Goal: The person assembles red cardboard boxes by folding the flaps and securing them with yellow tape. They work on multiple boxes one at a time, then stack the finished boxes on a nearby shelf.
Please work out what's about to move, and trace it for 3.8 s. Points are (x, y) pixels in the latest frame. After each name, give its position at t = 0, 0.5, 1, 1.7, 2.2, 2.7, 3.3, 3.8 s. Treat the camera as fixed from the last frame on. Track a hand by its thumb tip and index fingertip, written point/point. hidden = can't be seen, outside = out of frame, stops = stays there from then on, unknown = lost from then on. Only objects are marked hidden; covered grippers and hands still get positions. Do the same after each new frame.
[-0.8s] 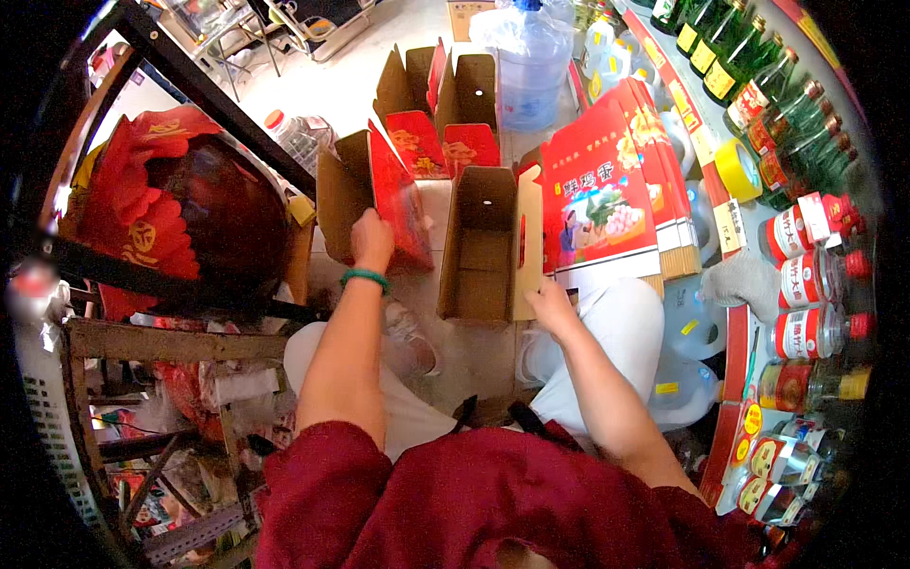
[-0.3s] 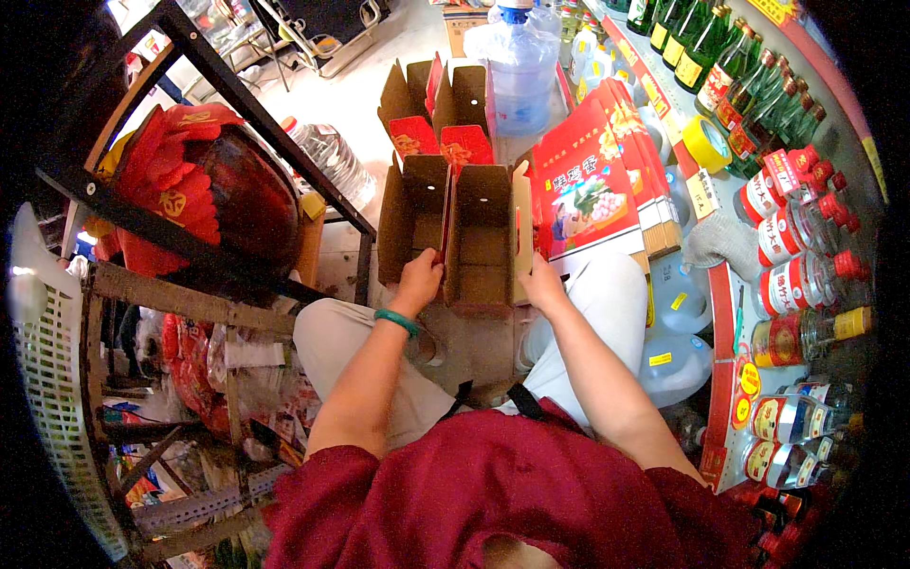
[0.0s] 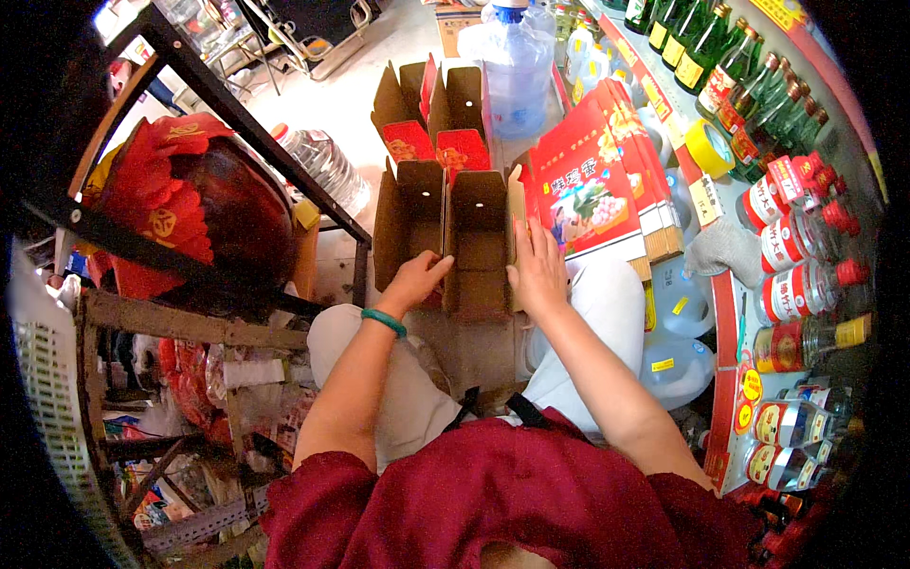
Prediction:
open red cardboard box: (409, 228) (423, 226) (419, 240) (352, 261) (252, 221) (230, 287) (304, 431) outside
open red cardboard box: (483, 242) (498, 231) (492, 243) (462, 252) (422, 144) (335, 150) (359, 255) outside
pair of open red cardboard boxes: (431, 117) (431, 117) (431, 117) (459, 110) (488, 62) (515, 63) (476, 111) (463, 128)
left hand: (452, 264)/(437, 267) (469, 256)/(449, 249) (455, 268)/(441, 266) (405, 294)/(394, 306) (335, 228)/(325, 249) (300, 244)/(311, 270) (372, 369)/(390, 379) outside
right hand: (513, 262)/(523, 224) (466, 239)/(467, 240) (427, 110)/(457, 105) (480, 102)/(484, 112) (528, 52)/(528, 65) (544, 33)/(543, 42) (511, 76)/(520, 88) (493, 60)/(503, 72)

